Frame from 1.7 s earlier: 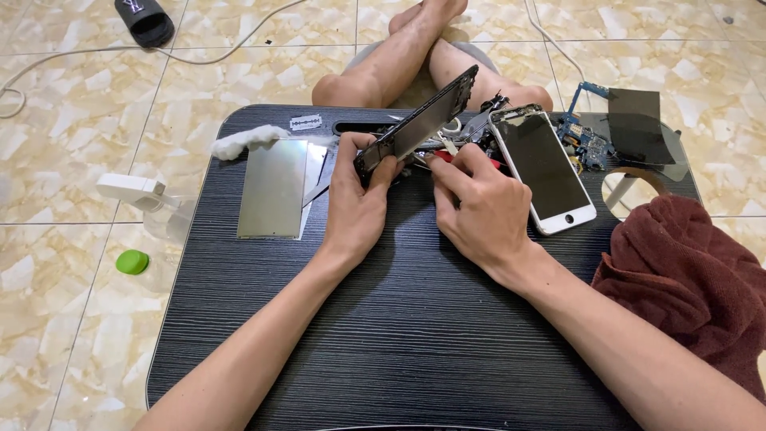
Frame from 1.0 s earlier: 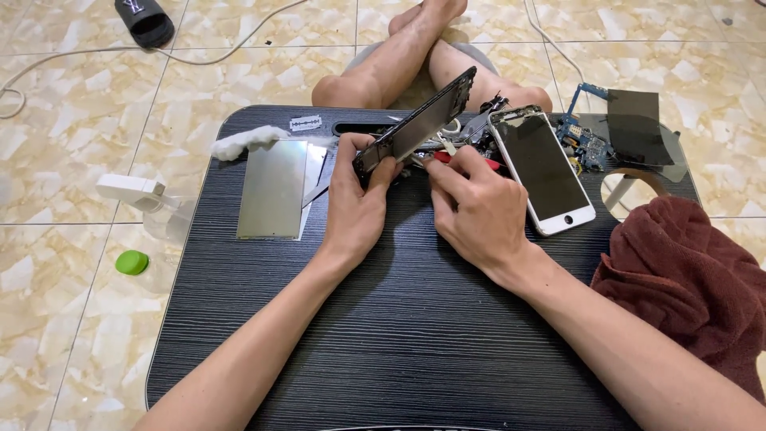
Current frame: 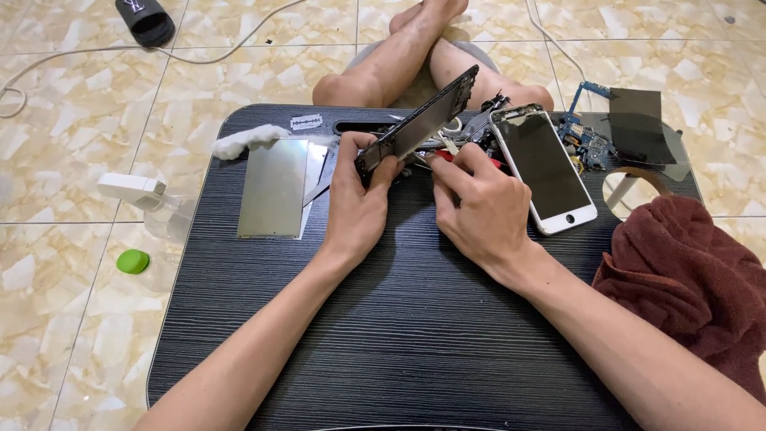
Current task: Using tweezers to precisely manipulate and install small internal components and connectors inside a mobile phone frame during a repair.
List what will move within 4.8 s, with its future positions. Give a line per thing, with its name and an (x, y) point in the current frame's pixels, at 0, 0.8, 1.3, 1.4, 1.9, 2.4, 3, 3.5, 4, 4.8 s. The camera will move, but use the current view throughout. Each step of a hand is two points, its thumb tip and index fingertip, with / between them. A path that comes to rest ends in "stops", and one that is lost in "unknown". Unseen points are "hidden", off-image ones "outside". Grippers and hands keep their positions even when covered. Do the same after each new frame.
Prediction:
right hand: (438, 169)/(424, 161) (437, 170)/(422, 161) (434, 169)/(419, 162) (431, 172)/(418, 165) (430, 173)/(415, 165) stops

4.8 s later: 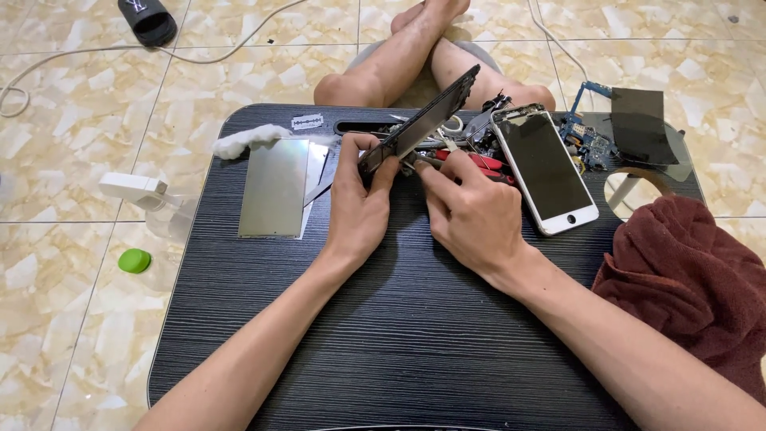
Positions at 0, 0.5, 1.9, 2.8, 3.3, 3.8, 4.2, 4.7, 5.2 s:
left hand: (392, 157)/(386, 149) (390, 154)/(383, 148) (389, 156)/(383, 149) (389, 156)/(393, 128) stops

